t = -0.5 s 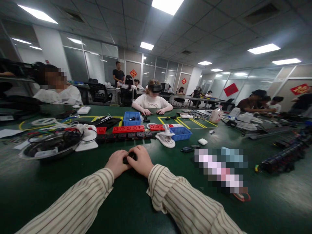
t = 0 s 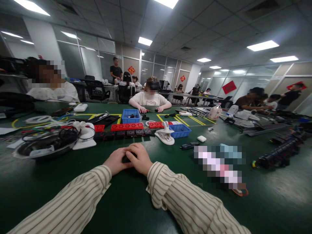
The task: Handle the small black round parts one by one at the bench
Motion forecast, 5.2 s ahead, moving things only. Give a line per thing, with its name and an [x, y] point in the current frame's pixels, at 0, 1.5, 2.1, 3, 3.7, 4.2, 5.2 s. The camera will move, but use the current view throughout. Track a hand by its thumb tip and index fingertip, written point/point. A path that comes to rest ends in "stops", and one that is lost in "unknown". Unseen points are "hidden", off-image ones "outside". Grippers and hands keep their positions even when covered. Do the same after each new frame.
left hand: [133, 163]/[133, 153] [130, 161]/[131, 155] [132, 163]/[130, 155] [132, 164]/[131, 155] [131, 165]/[131, 152] [131, 164]/[131, 159] [128, 164]/[130, 161]
right hand: [128, 154]/[125, 153] [129, 155]/[130, 152] [127, 153]/[133, 149] [126, 157]/[131, 151] [127, 156]/[128, 150] [129, 155]/[127, 156] [128, 159]/[126, 161]

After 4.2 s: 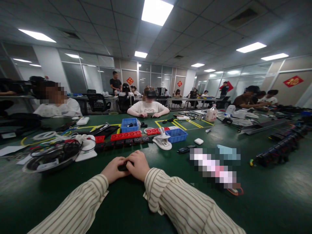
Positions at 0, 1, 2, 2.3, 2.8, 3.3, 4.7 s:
small black round part: [124, 166] [123, 167] [125, 165] [125, 167] [127, 164] [126, 166] [125, 177]
left hand: [129, 171]/[130, 166] [126, 172]/[128, 168] [128, 171]/[129, 166] [127, 173]/[129, 164] [128, 171]/[130, 164] [127, 172]/[130, 166] [130, 187]/[126, 171]
right hand: [127, 162]/[125, 163] [126, 166]/[124, 168] [125, 165]/[127, 163] [124, 167]/[123, 163] [124, 165]/[128, 161] [128, 165]/[125, 156] [122, 176]/[128, 165]

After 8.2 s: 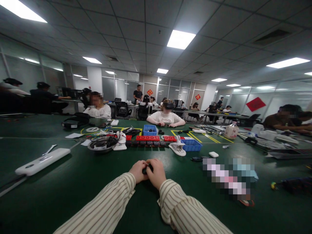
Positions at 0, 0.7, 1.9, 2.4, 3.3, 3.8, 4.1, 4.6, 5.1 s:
left hand: [149, 177]/[150, 168] [148, 174]/[149, 168] [149, 175]/[148, 164] [149, 175]/[148, 169] [148, 174]/[147, 168] [149, 174]/[147, 164] [148, 173]/[148, 167] [148, 174]/[148, 164] [147, 169]/[147, 164]
right hand: [149, 167]/[146, 165] [149, 166]/[147, 165] [148, 164]/[151, 159] [148, 165]/[149, 165] [148, 165]/[149, 164] [148, 164]/[151, 162] [149, 165]/[148, 164] [147, 165]/[151, 161] [148, 162]/[145, 160]

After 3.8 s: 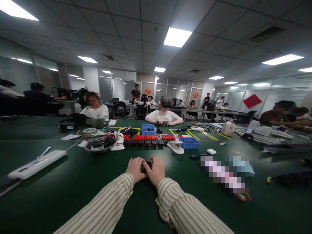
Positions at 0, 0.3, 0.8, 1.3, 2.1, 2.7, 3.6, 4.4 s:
small black round part: [146, 166] [145, 166] [146, 166] [143, 163] [144, 158] [143, 165] [142, 166] [144, 164]
left hand: [147, 173]/[145, 164] [147, 172]/[146, 166] [147, 173]/[146, 163] [145, 168]/[145, 163] [143, 163]/[144, 158] [146, 169]/[146, 165] stops
right hand: [146, 163]/[149, 161] [147, 164]/[146, 163] [145, 164]/[148, 160] [146, 161]/[143, 160] [144, 156]/[146, 155] [146, 158]/[144, 156] [145, 162]/[143, 151] [142, 160]/[144, 161]

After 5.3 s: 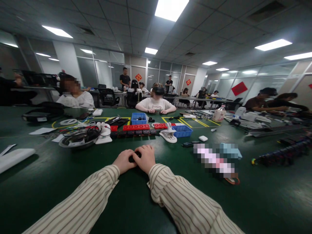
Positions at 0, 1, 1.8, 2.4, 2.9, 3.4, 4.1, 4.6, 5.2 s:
right hand: [134, 153]/[135, 154] [133, 154]/[135, 154] [132, 154]/[137, 153] [133, 155]/[136, 148] [133, 155]/[132, 153] [132, 155]/[137, 150] [133, 155]/[133, 147] [133, 153]/[137, 152] [133, 153]/[136, 148]

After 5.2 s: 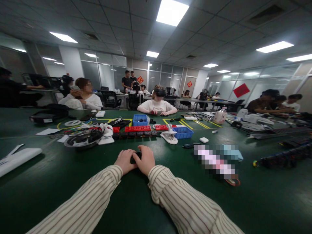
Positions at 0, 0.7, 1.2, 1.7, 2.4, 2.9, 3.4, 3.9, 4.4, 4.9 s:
left hand: [137, 163]/[137, 154] [136, 164]/[138, 155] [141, 164]/[138, 149] [140, 161]/[138, 150] [138, 165]/[138, 159] [140, 165]/[137, 158] [138, 165]/[140, 161] [140, 165]/[138, 160] stops
right hand: [135, 154]/[138, 148] [136, 157]/[133, 155] unknown

